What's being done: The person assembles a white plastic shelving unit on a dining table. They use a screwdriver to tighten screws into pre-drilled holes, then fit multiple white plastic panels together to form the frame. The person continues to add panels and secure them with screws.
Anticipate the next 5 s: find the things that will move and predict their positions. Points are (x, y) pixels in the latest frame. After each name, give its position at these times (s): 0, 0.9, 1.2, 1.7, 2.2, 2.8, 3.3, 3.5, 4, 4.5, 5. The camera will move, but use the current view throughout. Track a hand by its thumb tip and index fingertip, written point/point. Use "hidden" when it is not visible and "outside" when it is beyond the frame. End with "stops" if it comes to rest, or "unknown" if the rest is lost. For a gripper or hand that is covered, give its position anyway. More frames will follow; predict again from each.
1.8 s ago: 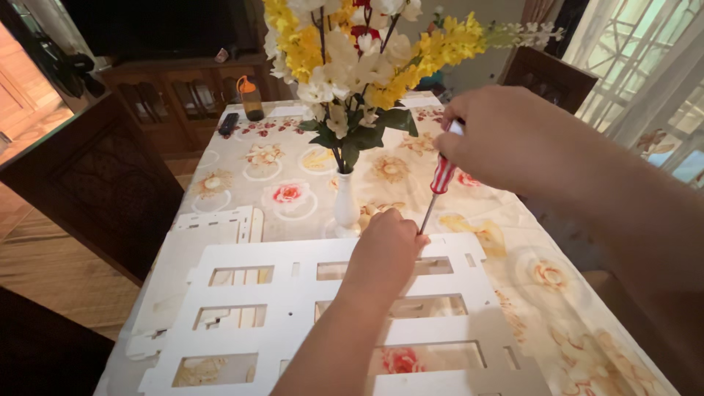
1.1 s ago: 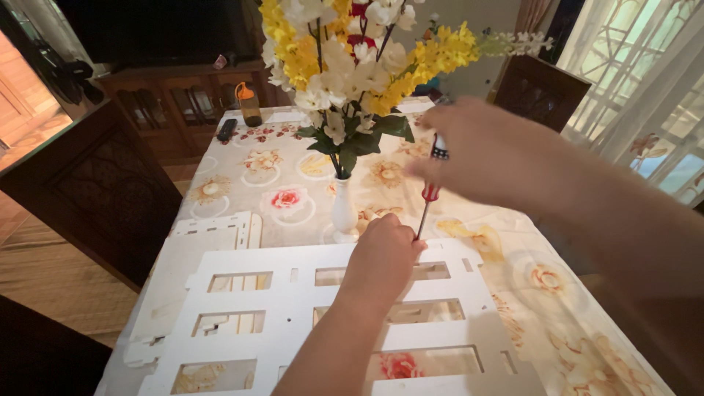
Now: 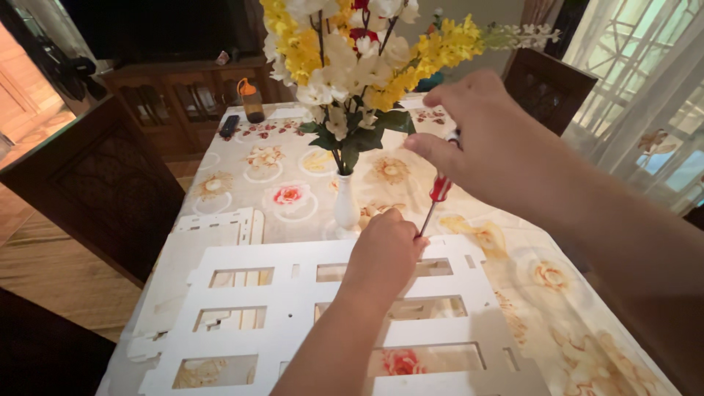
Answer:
flag-patterned screwdriver: (441, 187) (440, 153) (449, 170) (439, 166) (450, 174) (436, 181) (437, 165) (439, 171) stops
right hand: (410, 145)/(431, 102) (427, 144)/(471, 111) (428, 167)/(464, 157) (428, 174)/(452, 167) (430, 175)/(454, 176) (413, 175)/(451, 166) (434, 168)/(419, 175) (446, 168)/(449, 158) (420, 175)/(435, 171) (446, 171)/(444, 151) (420, 175)/(442, 168)

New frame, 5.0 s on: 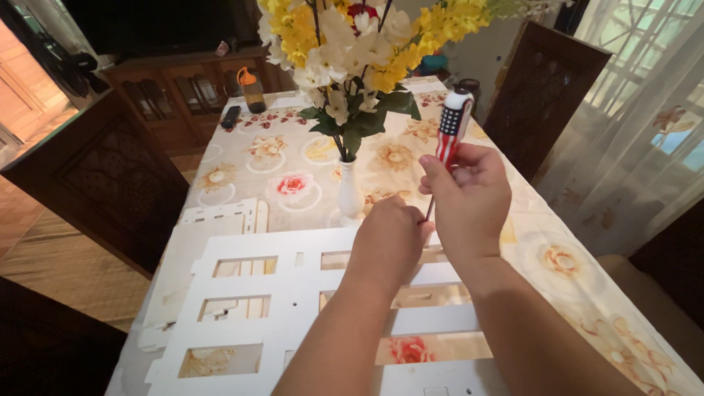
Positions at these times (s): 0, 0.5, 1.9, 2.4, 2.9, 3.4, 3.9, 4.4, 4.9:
flag-patterned screwdriver: (444, 154) (436, 153) (439, 151) (437, 159) (444, 163) (440, 170) (448, 165) (443, 172) (448, 167)
right hand: (428, 159)/(451, 151) (436, 165)/(443, 142) (428, 158)/(439, 154) (422, 103)/(450, 116) (450, 110)/(477, 111) (447, 136)/(427, 144) (437, 120)/(462, 117) (462, 154)/(416, 151) (445, 124)/(471, 112)

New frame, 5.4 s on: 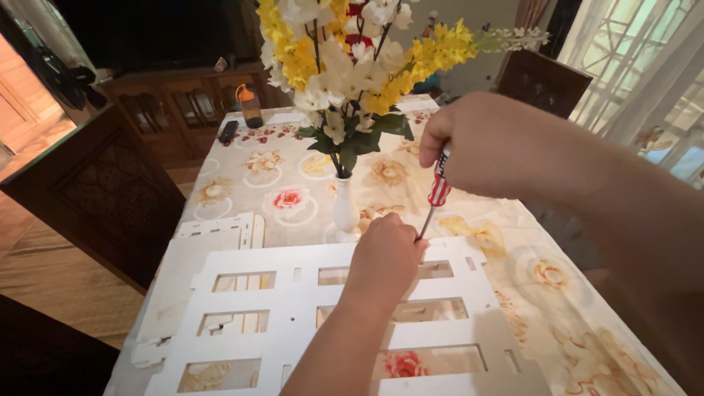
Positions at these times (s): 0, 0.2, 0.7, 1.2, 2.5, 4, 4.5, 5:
right hand: (468, 170)/(434, 166) (435, 198)/(428, 162) (435, 158)/(444, 148) (452, 185)/(408, 167) (429, 144)/(494, 162) (440, 176)/(434, 185) (430, 160)/(474, 167) (446, 176)/(423, 174)

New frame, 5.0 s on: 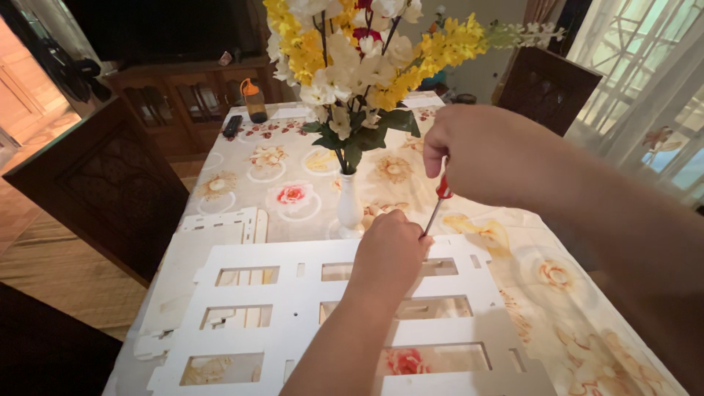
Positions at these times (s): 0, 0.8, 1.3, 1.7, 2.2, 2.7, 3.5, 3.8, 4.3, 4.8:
flag-patterned screwdriver: (444, 187) (447, 187) (451, 182) (450, 182) (448, 186) (456, 184) (458, 191) (462, 182) (390, 225) outside
left hand: (432, 241)/(418, 242) (431, 241)/(418, 243) (429, 241)/(416, 243) (429, 240)/(416, 242) (431, 241)/(416, 242) (431, 241)/(418, 243) (433, 244)/(418, 245) (432, 231)/(419, 235) (319, 232)/(334, 229) outside
right hand: (454, 169)/(431, 167) (451, 173)/(434, 170) (438, 141)/(486, 160) (488, 164)/(443, 154) (402, 142)/(426, 105) (482, 161)/(443, 149) (480, 178)/(450, 170) (482, 176)/(450, 165) (450, 234)/(417, 177) outside

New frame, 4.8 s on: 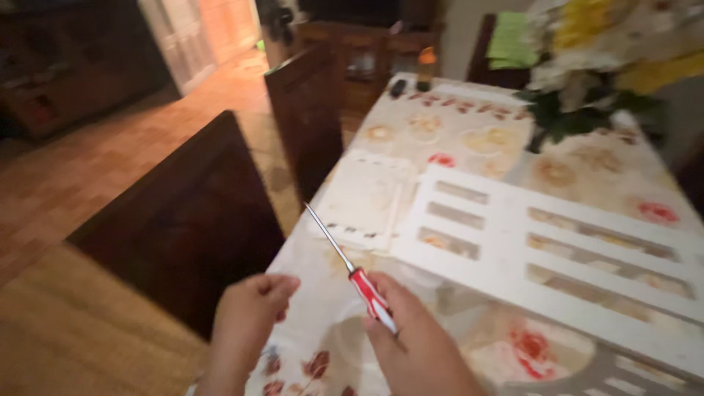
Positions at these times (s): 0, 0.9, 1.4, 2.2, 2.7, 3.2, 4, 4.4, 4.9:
flag-patterned screwdriver: (359, 279) (316, 371) (323, 390) (323, 390) hidden hidden hidden hidden hidden
white slotted shelf frame with curved legs: (556, 251) (556, 251) (556, 251) (592, 273) (582, 268) (577, 263) (580, 251) (595, 251) (594, 252)
solid white plastic panel: (451, 308) (451, 308) (451, 308) (451, 308) hidden hidden (476, 292) (462, 293) (396, 266)
left hand: (294, 284)/(292, 291) (255, 372)/(263, 384) (283, 347)/(259, 346) (481, 310)/(439, 275) (513, 317)/(510, 289) (508, 314)/(508, 287) (486, 328)/(468, 267) (468, 314)/(448, 311) (378, 273)/(377, 268)
right hand: (369, 321)/(373, 277) outside/(331, 370) (338, 395)/(342, 331) (526, 310)/(545, 257) (524, 324)/(509, 255) (524, 313)/(508, 242) (560, 287)/(520, 228) (586, 294)/(544, 226) (584, 298)/(540, 224)

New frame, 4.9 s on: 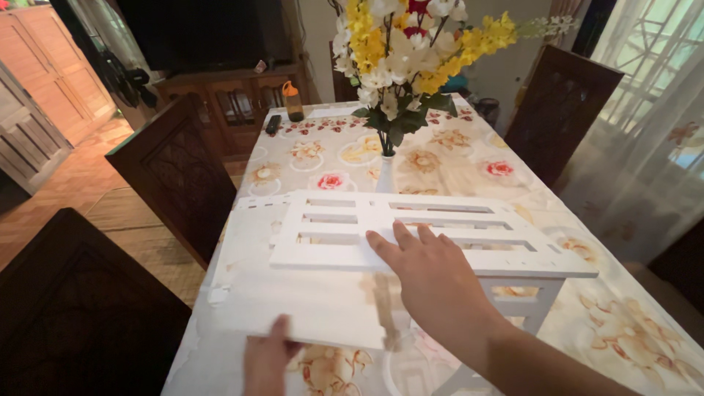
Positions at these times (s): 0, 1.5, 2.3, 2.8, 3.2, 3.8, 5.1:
white slotted shelf frame with curved legs: (424, 232) hidden (403, 275) (388, 267) (383, 262) (386, 297) (398, 293)
solid white plastic panel: (299, 299) (253, 245) stops
left hand: (281, 315)/(281, 309) (287, 262)/(294, 266) (333, 322)/(337, 262) (317, 319)/(348, 269) (317, 314)/(331, 278) (325, 314)/(318, 295) (367, 282)/(377, 251)

